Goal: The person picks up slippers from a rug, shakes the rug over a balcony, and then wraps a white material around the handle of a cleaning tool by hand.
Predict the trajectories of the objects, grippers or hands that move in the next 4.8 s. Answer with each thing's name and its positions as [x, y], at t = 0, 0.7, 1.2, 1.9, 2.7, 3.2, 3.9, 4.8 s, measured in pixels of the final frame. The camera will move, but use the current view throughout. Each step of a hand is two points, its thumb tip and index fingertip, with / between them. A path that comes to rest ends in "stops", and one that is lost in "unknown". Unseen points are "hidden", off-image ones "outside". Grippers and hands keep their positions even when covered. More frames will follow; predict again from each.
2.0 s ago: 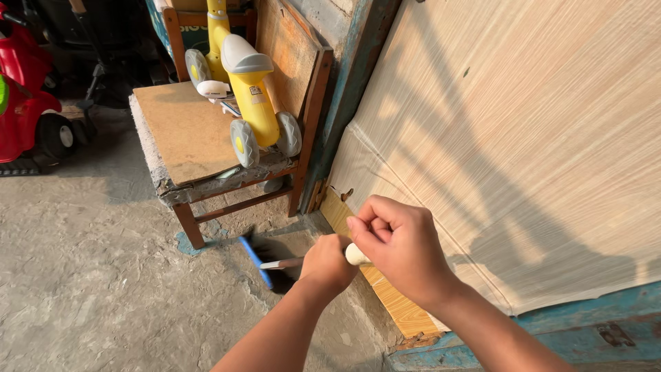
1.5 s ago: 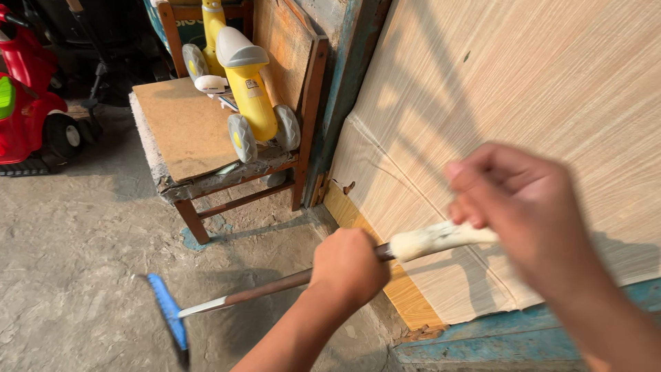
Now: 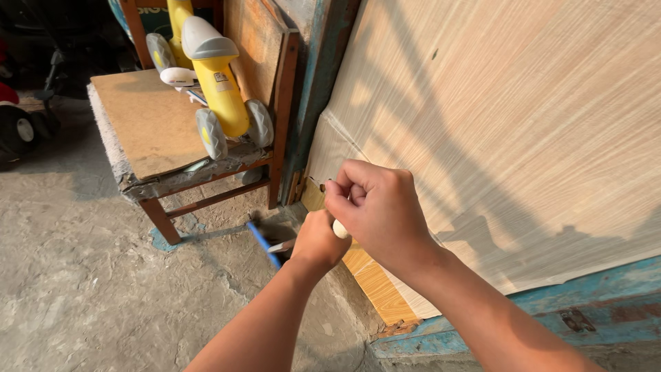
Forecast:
broom with blue head and white grip: [289, 245] [273, 277] [257, 285] [358, 276] outside outside outside outside
left hand: [350, 232]/[348, 226] [378, 239]/[374, 249] [326, 277]/[328, 269] [446, 256]/[443, 252] [565, 330]/[533, 320] outside outside outside
right hand: [327, 187]/[346, 202] [447, 136]/[448, 170] [338, 221]/[359, 241] [443, 213]/[444, 215] outside outside outside outside

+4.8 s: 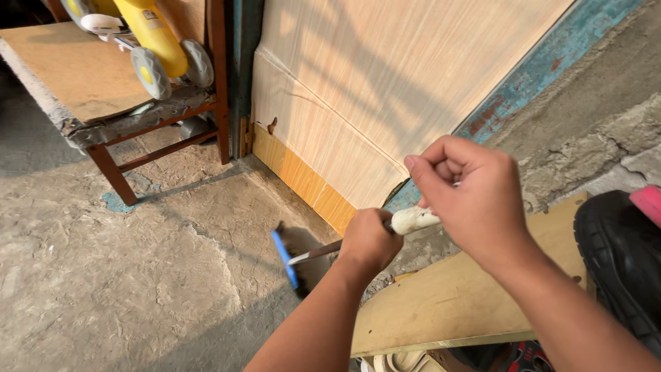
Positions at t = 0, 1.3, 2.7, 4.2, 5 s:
broom with blue head and white grip: [330, 248] [77, 284] [169, 85] [202, 92] [228, 51]
left hand: [398, 234]/[396, 230] [184, 250]/[186, 255] [260, 37]/[259, 48] [256, 88]/[255, 90] [289, 40]/[291, 47]
right hand: [410, 161]/[418, 177] [172, 174]/[187, 191] outside outside outside

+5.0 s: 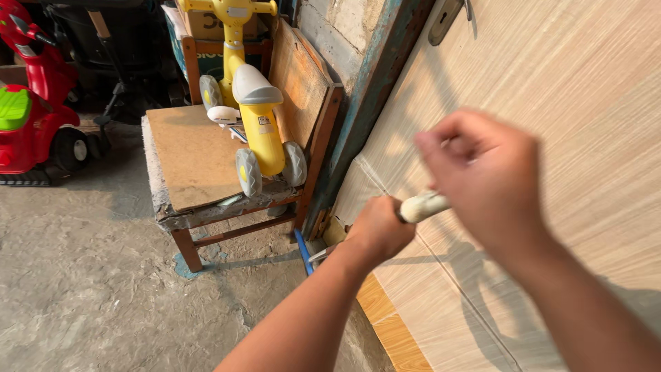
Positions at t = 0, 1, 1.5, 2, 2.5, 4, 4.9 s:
broom with blue head and white grip: [330, 251] [273, 265] outside outside outside hidden hidden
left hand: [408, 223]/[408, 226] [341, 241]/[344, 236] [266, 309]/[259, 318] outside/[315, 369] outside outside outside
right hand: [416, 139]/[423, 153] [339, 172]/[354, 187] [279, 229]/[281, 247] outside unknown

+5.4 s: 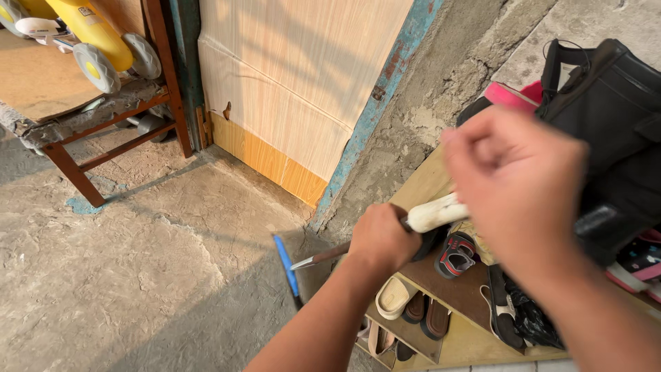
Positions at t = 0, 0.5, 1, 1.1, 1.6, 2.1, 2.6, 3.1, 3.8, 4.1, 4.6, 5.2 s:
broom with blue head and white grip: [335, 253] [240, 298] [400, 200] [382, 218] [344, 234] [366, 229] [350, 226] [338, 243] [315, 244] [366, 207] outside outside
left hand: [410, 235]/[408, 232] [310, 281]/[310, 282] [409, 207]/[401, 209] [391, 223]/[385, 224] [408, 220]/[401, 224] [413, 231]/[415, 226] [397, 226]/[400, 218] [389, 236]/[385, 234] [384, 223]/[380, 228] [378, 215]/[374, 214] [215, 305]/[218, 302] outside
right hand: [447, 130]/[452, 146] [368, 198]/[366, 208] [399, 140]/[412, 166] [376, 168]/[394, 193] [498, 127]/[504, 171] [457, 165]/[468, 194] [409, 170]/[424, 191] [391, 182]/[411, 205] [443, 123]/[449, 153] [351, 157]/[376, 176] [136, 247]/[175, 272] outside

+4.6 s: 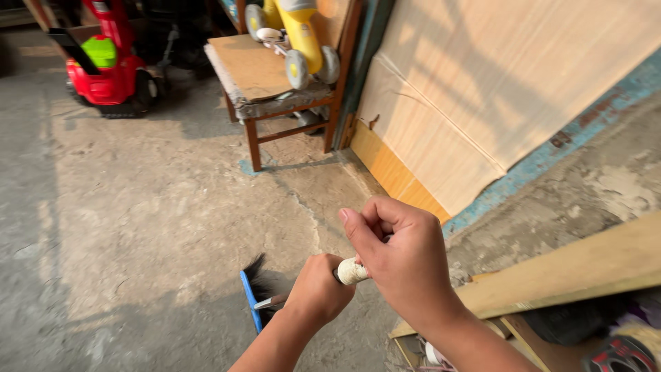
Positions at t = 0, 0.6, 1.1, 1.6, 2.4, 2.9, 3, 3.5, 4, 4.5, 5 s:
broom with blue head and white grip: [280, 299] [119, 360] [191, 287] [137, 336] [136, 354] [241, 259] [211, 291] [180, 287] [221, 276] [223, 252] [230, 284]
left hand: [346, 286]/[347, 284] [232, 321]/[234, 322] [291, 247]/[297, 242] [260, 273]/[260, 285] [250, 300]/[249, 308] [318, 236]/[321, 231] [289, 268]/[294, 264] [289, 244]/[287, 258] [297, 262]/[301, 258] [315, 225]/[316, 236] [305, 264]/[308, 261]
right hand: [347, 217]/[365, 248] [199, 257]/[214, 288] [221, 171]/[237, 201] [270, 167]/[278, 198] [251, 216]/[260, 237] [275, 165]/[295, 193] [262, 196]/[279, 221] [297, 136]/[308, 172] [276, 202]/[297, 223] [335, 121]/[341, 153] [288, 196]/[308, 221]

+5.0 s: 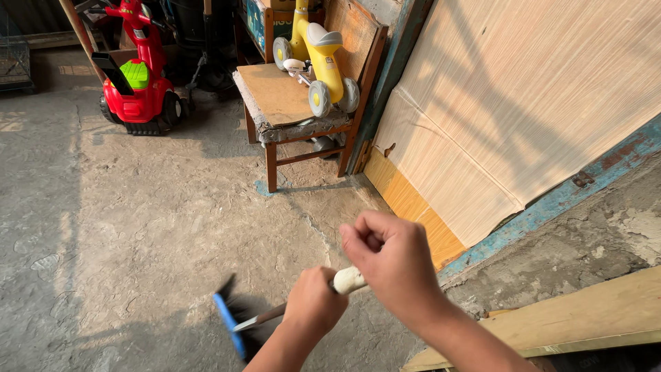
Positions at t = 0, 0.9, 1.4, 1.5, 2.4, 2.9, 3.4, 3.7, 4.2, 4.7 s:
broom with blue head and white grip: [275, 313] [332, 276] [285, 286] [328, 252] [306, 233] [343, 194] [352, 155] [382, 123] [255, 230] [297, 208]
left hand: [339, 292]/[341, 289] [390, 267]/[388, 263] [359, 277]/[354, 282] [402, 240]/[398, 247] [369, 222]/[365, 230] [378, 191]/[376, 192] [387, 147]/[386, 154] [413, 118]/[410, 118] [306, 219]/[306, 223] [358, 192]/[362, 184]
right hand: [343, 232]/[361, 257] [388, 209]/[408, 231] [416, 201]/[415, 222] [470, 140]/[467, 167] [434, 138]/[433, 159] [392, 123]/[406, 136] [428, 60]/[431, 77] [413, 51]/[425, 66] [320, 146]/[333, 162] [333, 127]/[350, 150]

